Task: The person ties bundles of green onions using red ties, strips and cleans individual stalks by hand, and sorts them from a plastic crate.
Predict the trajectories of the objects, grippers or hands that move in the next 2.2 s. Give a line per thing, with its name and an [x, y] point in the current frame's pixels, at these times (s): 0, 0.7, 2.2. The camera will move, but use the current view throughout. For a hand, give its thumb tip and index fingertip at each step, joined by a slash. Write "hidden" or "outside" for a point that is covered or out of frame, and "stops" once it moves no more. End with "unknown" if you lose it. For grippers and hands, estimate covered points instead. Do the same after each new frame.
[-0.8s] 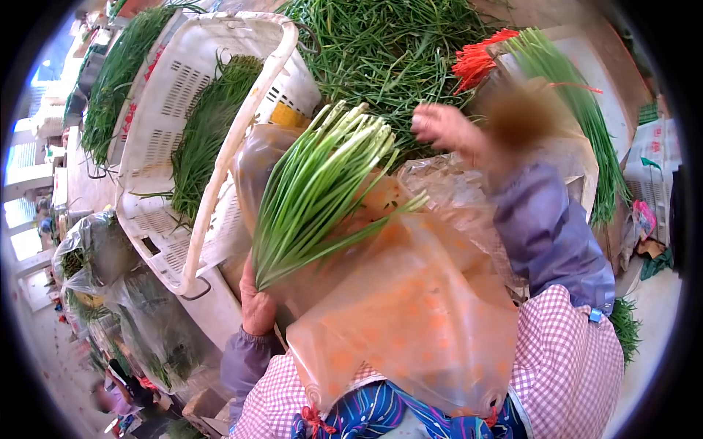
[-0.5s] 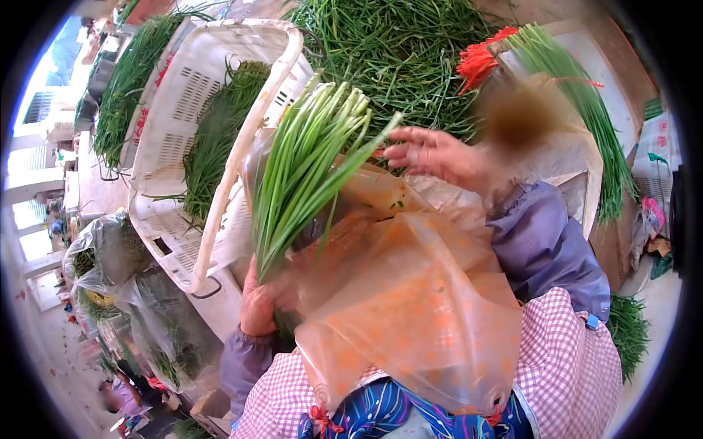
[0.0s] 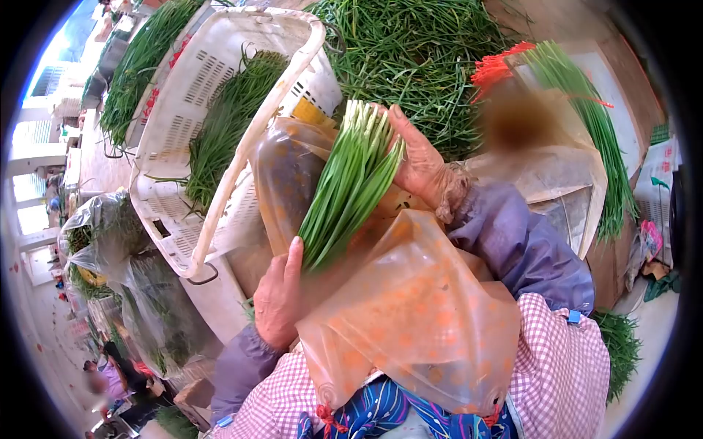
bunch of green onions: [346, 189] [378, 182] [357, 199]
left hand: [302, 283]/[293, 239] [404, 196]/[397, 131] [348, 178]/[364, 140]
right hand: [386, 110]/[366, 109] [393, 92]/[377, 90] [382, 128]/[377, 117]

